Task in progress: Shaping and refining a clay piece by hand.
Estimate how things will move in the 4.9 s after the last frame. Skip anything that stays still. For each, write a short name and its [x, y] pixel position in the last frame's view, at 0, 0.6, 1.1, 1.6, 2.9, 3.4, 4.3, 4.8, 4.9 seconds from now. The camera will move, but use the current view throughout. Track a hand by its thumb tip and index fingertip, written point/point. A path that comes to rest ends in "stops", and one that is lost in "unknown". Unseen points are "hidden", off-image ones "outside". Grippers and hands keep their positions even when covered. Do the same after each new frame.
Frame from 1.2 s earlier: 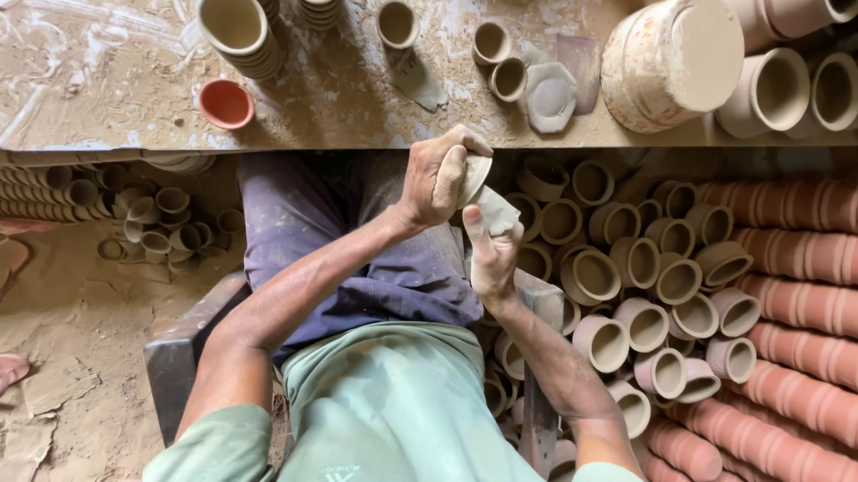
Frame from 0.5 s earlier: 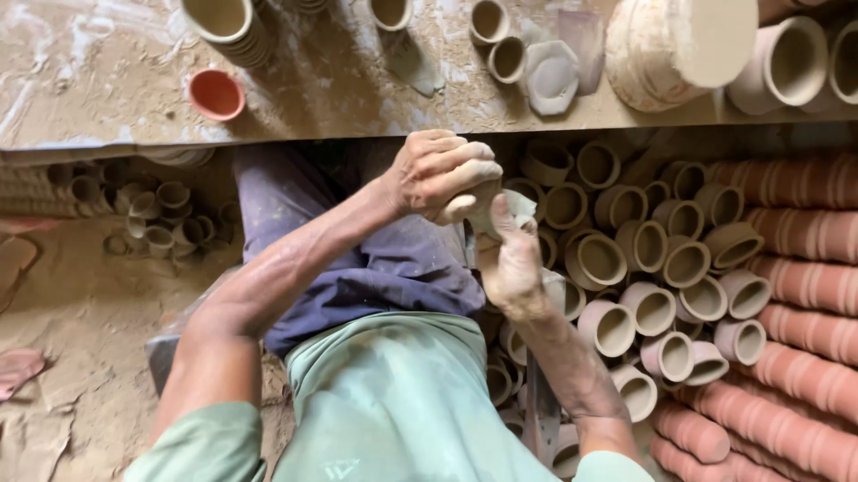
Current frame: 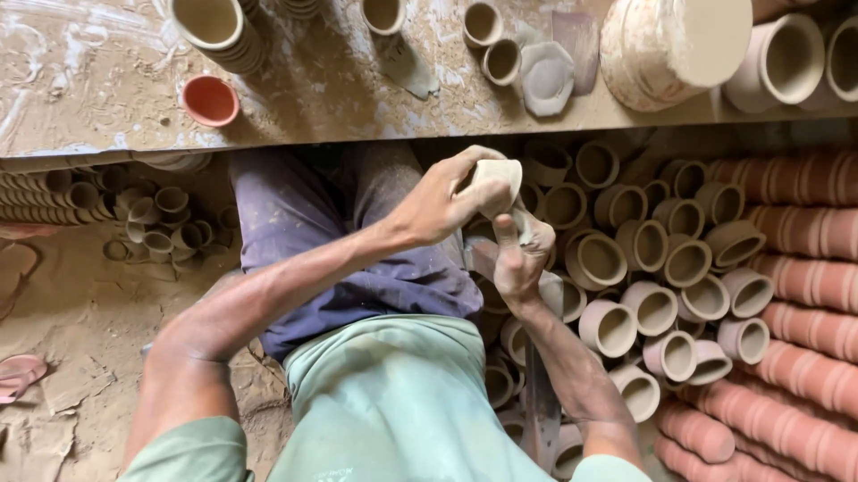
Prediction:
small unfired clay cup: [496, 182] [500, 188] [505, 197] [505, 212] [486, 229] [498, 249] [505, 218] [495, 196] [466, 180]
grey-green smoothing pad: [523, 222] [530, 227] [543, 230] [547, 236] [587, 242] [537, 282] [538, 248] [513, 228] [510, 214]
left hand: [493, 174]/[501, 172] [502, 237]/[510, 170] [496, 217]/[502, 172] [489, 240]/[517, 183] [478, 201]/[487, 246] [484, 204]/[508, 259] [513, 201]/[511, 198] [512, 177]/[510, 180] [471, 136]/[483, 177]
right hand: [502, 226]/[486, 215] [509, 226]/[492, 217] [521, 222]/[508, 209] [540, 230]/[504, 212] [586, 248]/[577, 219] [530, 262]/[528, 250] [515, 246]/[506, 229] [495, 225]/[488, 217] [504, 209]/[502, 194]

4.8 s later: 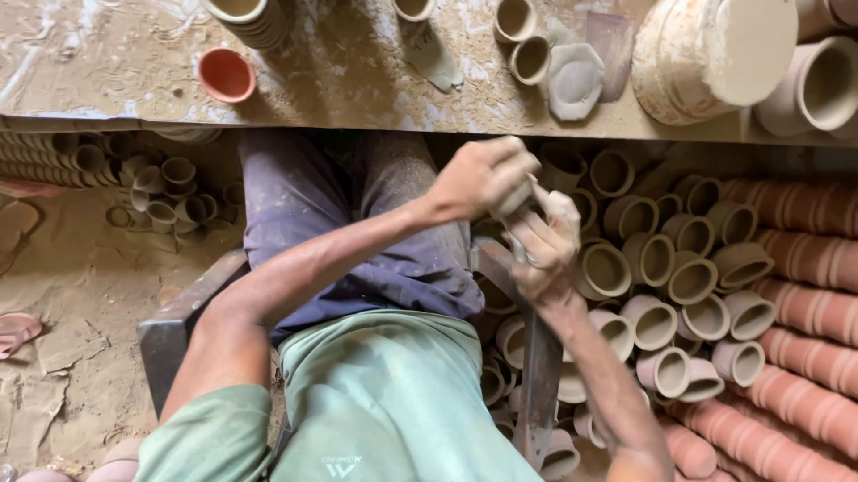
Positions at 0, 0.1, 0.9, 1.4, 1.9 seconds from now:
small unfired clay cup: [513, 194] [483, 174] outside outside outside
grey-green smoothing pad: [528, 228] [527, 213] [519, 229] [526, 224] [516, 180]
small unfired clay cup: [414, 7] [414, 7] [414, 7] [414, 7] [419, 44]
left hand: [534, 176]/[529, 178] [493, 129]/[500, 172] outside outside [386, 23]/[412, 44]
right hand: [511, 223]/[504, 214] [521, 207]/[520, 191] [523, 248]/[515, 219] [532, 242]/[520, 218] [520, 184]/[515, 173]

